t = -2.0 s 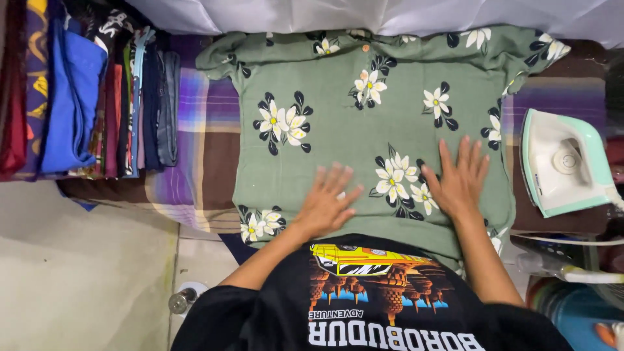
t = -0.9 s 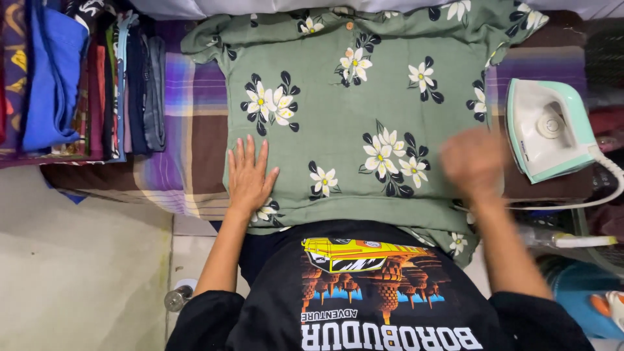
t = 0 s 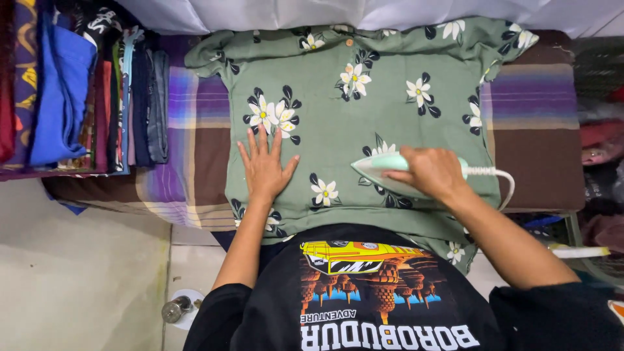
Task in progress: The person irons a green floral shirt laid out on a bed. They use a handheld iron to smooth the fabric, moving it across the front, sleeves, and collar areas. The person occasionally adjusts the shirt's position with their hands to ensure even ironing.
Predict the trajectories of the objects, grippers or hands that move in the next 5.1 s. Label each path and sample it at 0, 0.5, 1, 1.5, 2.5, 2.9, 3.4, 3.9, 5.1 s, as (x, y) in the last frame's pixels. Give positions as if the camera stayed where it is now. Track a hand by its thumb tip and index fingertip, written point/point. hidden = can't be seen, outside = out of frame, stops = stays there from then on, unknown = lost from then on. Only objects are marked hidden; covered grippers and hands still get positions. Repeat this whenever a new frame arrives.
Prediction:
mint and white iron: (409, 174) (435, 75) (417, 170) (371, 115) (460, 130) (460, 99) (440, 187) (324, 100) (300, 129)
left hand: (297, 155)/(278, 127) (298, 157)/(279, 130) (298, 157)/(279, 131) (296, 156)/(278, 131) (290, 154)/(271, 129) (290, 153)/(271, 129) (275, 167)/(258, 141) (279, 169)/(261, 142) (266, 167)/(243, 142)
right hand: (386, 172)/(412, 159) (410, 60)/(440, 54) (402, 189)/(411, 174) (345, 113)/(369, 104) (437, 116)/(473, 117) (440, 86)/(474, 87) (418, 192)/(448, 187) (301, 98)/(322, 85) (277, 139)/(293, 127)

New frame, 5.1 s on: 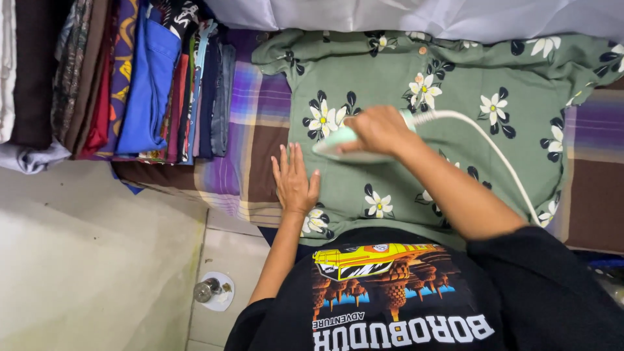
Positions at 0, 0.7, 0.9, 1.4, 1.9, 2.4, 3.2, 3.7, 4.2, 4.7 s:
mint and white iron: (363, 139) (370, 125) (360, 96) (409, 187) (403, 144) (422, 104) (398, 158) (373, 149) (378, 189) (320, 118)
left hand: (319, 172)/(298, 145) (319, 171)/(300, 146) (320, 171)/(302, 147) (320, 172)/(304, 149) (307, 185)/(292, 162) (306, 186)/(291, 162) (306, 190)/(291, 164) (306, 190)/(288, 163) (306, 190)/(280, 163) (304, 189)/(276, 164)
right hand: (338, 148)/(354, 135) (343, 120)/(371, 113) (333, 83)/(362, 76) (384, 186)/(405, 178) (382, 134)/(414, 131) (399, 82)/(435, 80) (382, 143)/(407, 139) (348, 144)/(363, 136) (362, 193)/(375, 179) (297, 112)/(318, 99)

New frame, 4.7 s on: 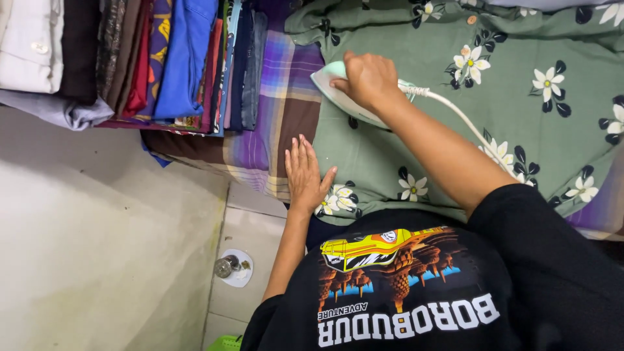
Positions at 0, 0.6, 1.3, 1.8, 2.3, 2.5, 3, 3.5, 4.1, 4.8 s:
mint and white iron: (356, 93) (356, 154) (575, 191) (419, 130) (602, 108) (603, 99) (520, 146) (476, 107) (519, 106) (411, 37)
left hand: (335, 168)/(307, 140) (301, 166)/(273, 145) (348, 148)/(326, 120) (359, 143)/(341, 115) (362, 144)/(344, 116) stops
right hand: (332, 87)/(355, 73) (331, 161)/(341, 144) (562, 161)/(602, 172) (395, 121)/(422, 108) (600, 70)/outside (589, 65)/outside (505, 130)/(545, 128) (465, 87)/(501, 83) (498, 84)/(533, 82) (385, 35)/(416, 13)

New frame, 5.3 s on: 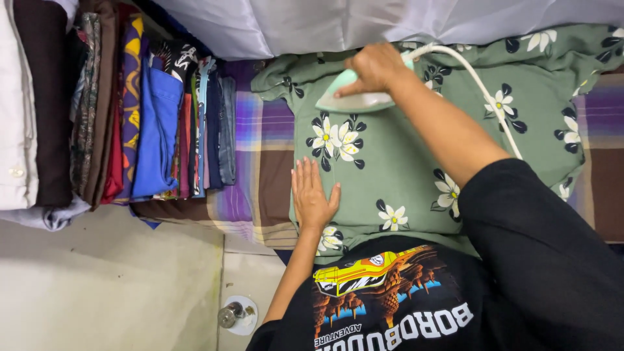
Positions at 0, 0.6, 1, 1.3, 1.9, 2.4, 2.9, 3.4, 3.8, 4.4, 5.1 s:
mint and white iron: (363, 90) (363, 108) (387, 167) (410, 145) (354, 133) (359, 79) (361, 158) (405, 166) (539, 138) (498, 173) outside
left hand: (336, 183)/(313, 159) (329, 183)/(302, 159) (326, 184)/(302, 160) (328, 183)/(305, 159) (330, 181)/(307, 159) (330, 182)/(307, 160) (328, 185)/(299, 160) (331, 182)/(310, 159) (331, 182)/(315, 159) (330, 182)/(314, 159) (321, 178)/(304, 160)
right hand: (336, 99)/(362, 78) (338, 122)/(352, 96) (360, 173)/(372, 151) (383, 143)/(411, 133) (334, 130)/(348, 118) (337, 80)/(355, 55) (333, 155)/(350, 136) (380, 161)/(403, 145) (523, 109)/(571, 112) (476, 164)/(508, 164) (610, 136)/outside

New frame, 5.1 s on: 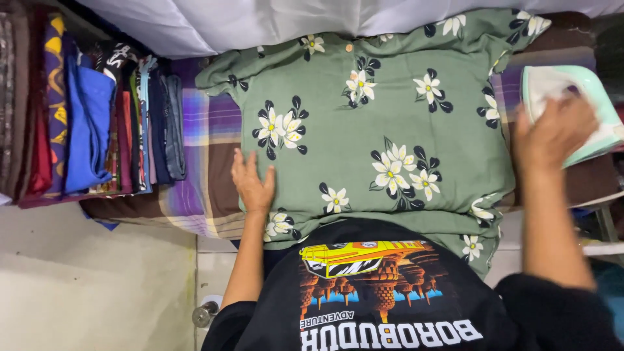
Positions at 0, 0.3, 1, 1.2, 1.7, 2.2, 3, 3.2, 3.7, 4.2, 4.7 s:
mint and white iron: (570, 112) (556, 115) stops
green floral shirt: (369, 137) (367, 137) (374, 151) (371, 149) (371, 150) (369, 145) (370, 139) stops
left hand: (269, 167)/(251, 151) (247, 141)/(242, 149) (252, 202)/(245, 206) (266, 192)/(249, 181) (374, 198)/(370, 161) (373, 199)/(374, 165) stops
right hand: (521, 109)/(549, 101) (500, 137)/(509, 146) (523, 207)/(530, 215) (504, 190)/(526, 179) (373, 114)/(379, 112) (338, 95)/(342, 88) (384, 53)/(376, 50) (404, 59)/(390, 58) (397, 50)/(381, 42) (400, 57)/(404, 41) (375, 75)/(383, 50)

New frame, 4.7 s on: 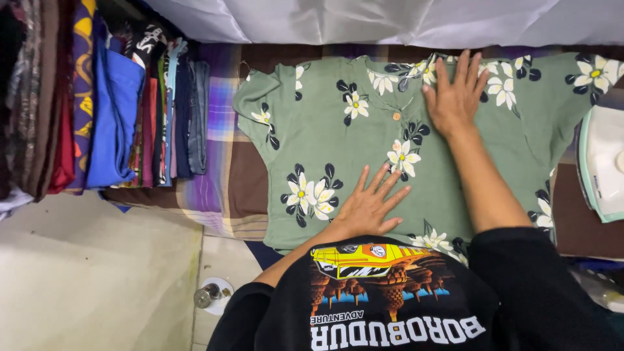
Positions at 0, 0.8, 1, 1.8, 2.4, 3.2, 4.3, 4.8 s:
mint and white iron: (605, 160) (605, 160) (605, 160) (605, 160) (605, 160) (615, 154) (450, 121) (432, 175)
left hand: (402, 221)/(411, 187) (399, 219)/(398, 183) (398, 218)/(398, 184) (399, 219)/(398, 184) (398, 217)/(397, 183) (399, 217)/(403, 179) (359, 189)/(347, 151) (355, 187)/(344, 153)
right hand: (422, 90)/(435, 63) (407, 137)/(403, 134) (413, 135)/(407, 132) (406, 140)/(403, 127) (391, 115)/(400, 110) outside/(621, 129) (439, 86)/(460, 89) (443, 142)/(451, 128)

